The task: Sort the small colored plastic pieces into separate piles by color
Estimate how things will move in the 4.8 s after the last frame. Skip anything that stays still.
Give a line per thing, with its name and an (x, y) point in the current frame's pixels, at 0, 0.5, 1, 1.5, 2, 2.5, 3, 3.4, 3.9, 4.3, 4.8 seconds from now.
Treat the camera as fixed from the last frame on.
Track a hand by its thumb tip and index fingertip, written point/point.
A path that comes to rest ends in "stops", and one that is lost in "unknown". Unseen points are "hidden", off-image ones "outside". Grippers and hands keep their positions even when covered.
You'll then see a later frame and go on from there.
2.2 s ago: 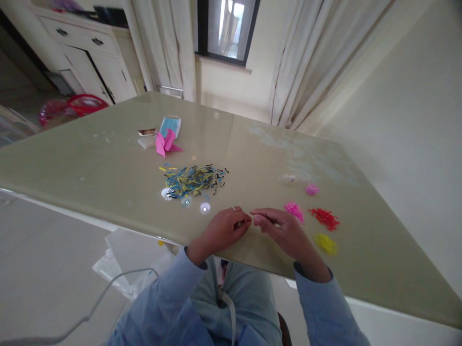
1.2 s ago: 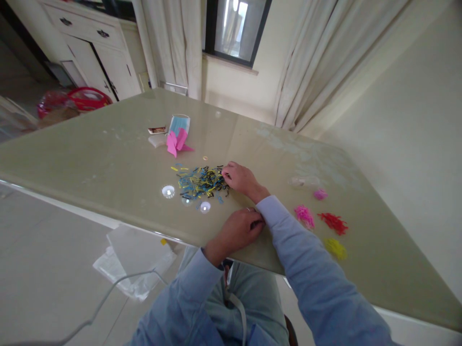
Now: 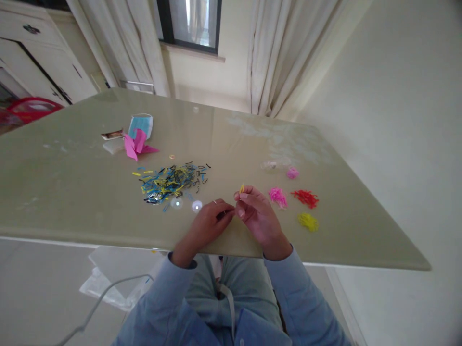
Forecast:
small yellow plastic piece: (242, 189) (262, 204) (272, 209) (313, 223) hidden hidden hidden hidden hidden hidden hidden
left hand: (233, 212)/(235, 217) (234, 211)/(235, 212) (234, 211)/(235, 212) (234, 212)/(234, 213) (233, 210)/(233, 211) (192, 196)/(193, 193) (171, 192)/(174, 193) (172, 189)/(175, 191) (168, 187)/(169, 190) (163, 189)/(166, 186) (170, 193)/(173, 194)
right hand: (241, 196)/(242, 195) (260, 211)/(260, 210) (268, 215)/(269, 216) (317, 223)/(316, 225) (307, 228)/(304, 227) (296, 229)/(285, 232) (295, 234)/(283, 233) (291, 233)/(283, 232) (289, 233)/(282, 233) (286, 234)/(282, 234) (285, 234)/(282, 235)

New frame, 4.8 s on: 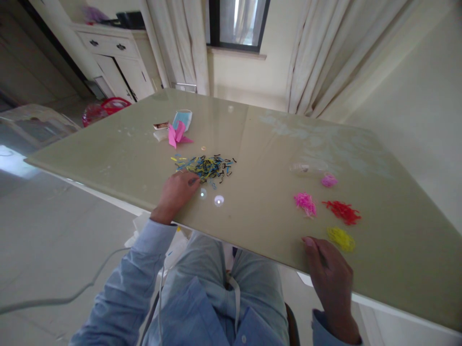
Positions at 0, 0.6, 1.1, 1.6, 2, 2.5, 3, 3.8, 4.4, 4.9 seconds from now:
small yellow plastic piece: hidden (199, 172) (263, 192) (283, 196) (291, 200) (333, 226) hidden hidden hidden hidden
left hand: (197, 180)/(199, 181) (200, 175)/(199, 179) (260, 196)/(257, 197) (284, 202)/(282, 199) (292, 206)/(289, 203) (322, 222)/(327, 223) (343, 231)/(343, 234) (266, 223)/(266, 227) (260, 226)/(259, 230) (260, 228)/(257, 230)
right hand: (307, 243)/(304, 245) (305, 242)/(303, 245) (306, 242)/(303, 245) (308, 243)/(303, 246) (307, 242)/(302, 246) (306, 244)/(300, 247) (318, 259)/(310, 267) (309, 245)/(304, 249) (221, 182)/(217, 178) (211, 173)/(211, 176)

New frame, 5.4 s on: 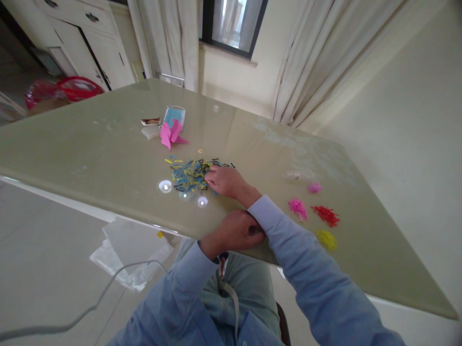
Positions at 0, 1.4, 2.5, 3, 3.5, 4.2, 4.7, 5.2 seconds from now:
small yellow plastic piece: hidden (290, 196) (337, 242) hidden hidden hidden hidden hidden
left hand: (261, 233)/(256, 238) (262, 231)/(256, 237) (264, 226)/(259, 231) (260, 220)/(256, 225) (209, 184)/(205, 181) (174, 179)/(180, 177) (174, 174)/(179, 173) (185, 173)/(185, 170)
right hand: (208, 181)/(209, 184) (291, 203)/(286, 207) (342, 244)/(336, 242) (298, 239)/(292, 237) stops

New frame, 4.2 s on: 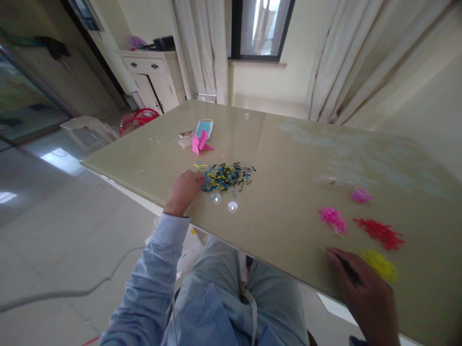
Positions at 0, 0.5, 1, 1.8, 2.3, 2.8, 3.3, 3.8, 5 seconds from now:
small yellow plastic piece: hidden hidden hidden (297, 198) (371, 242) (390, 260) hidden hidden hidden
left hand: (199, 181)/(205, 180) (199, 176)/(203, 176) (206, 175)/(207, 173) (298, 201)/(294, 197) (372, 242)/(364, 237) (385, 257)/(389, 258) (381, 255)/(387, 255) (310, 237)/(313, 238) (272, 218)/(274, 222)
right hand: (331, 257)/(327, 253) (330, 256)/(327, 253) (329, 255)/(326, 253) (332, 254)/(325, 253) (333, 256)/(325, 254) (319, 264)/(313, 262) (320, 263)/(317, 271) (326, 261)/(317, 256) (236, 169)/(233, 173)

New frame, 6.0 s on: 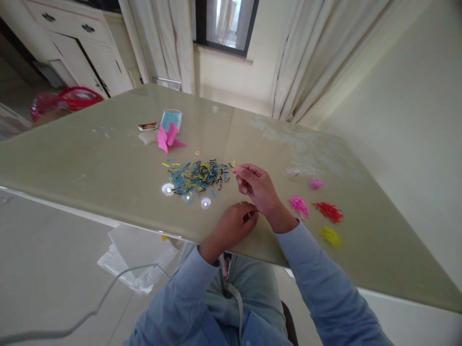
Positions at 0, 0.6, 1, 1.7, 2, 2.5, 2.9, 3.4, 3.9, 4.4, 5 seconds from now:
small yellow plastic piece: (234, 165) (290, 199) (318, 216) (339, 240) hidden hidden hidden hidden hidden hidden hidden
left hand: (256, 215)/(259, 216) (255, 215)/(259, 215) (256, 215)/(257, 214) (256, 217)/(254, 214) (256, 217)/(254, 214) (253, 216)/(254, 216) (201, 191)/(203, 195) (189, 182)/(185, 181) (182, 181)/(184, 180) (181, 181)/(184, 180) (211, 194)/(210, 194)
right hand: (237, 168)/(235, 174) (295, 203)/(284, 208) (323, 218)/(312, 222) (346, 241)/(339, 240) (347, 244)/(340, 242) (307, 231)/(304, 259) (300, 241)/(305, 264) (311, 239)/(300, 245) (301, 237)/(294, 239) stops

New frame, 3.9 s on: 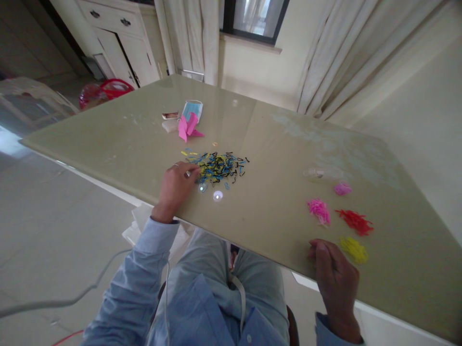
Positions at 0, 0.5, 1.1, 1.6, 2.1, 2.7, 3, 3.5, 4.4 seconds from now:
small yellow plastic piece: hidden hidden (228, 182) (299, 220) (312, 213) hidden hidden hidden hidden
left hand: (198, 170)/(200, 170) (197, 170)/(199, 170) (225, 186)/(224, 185) (297, 221)/(294, 217) (311, 216)/(307, 214) (355, 239)/(355, 244) (352, 239)/(350, 245) (335, 236)/(336, 238) (265, 212)/(270, 213)
right hand: (319, 244)/(310, 245) (318, 244)/(308, 242) (316, 244)/(308, 242) (318, 245)/(307, 243) (317, 245)/(306, 244) (319, 265)/(317, 278) (318, 264)/(316, 277) (315, 261)/(311, 273) (244, 175)/(239, 171)

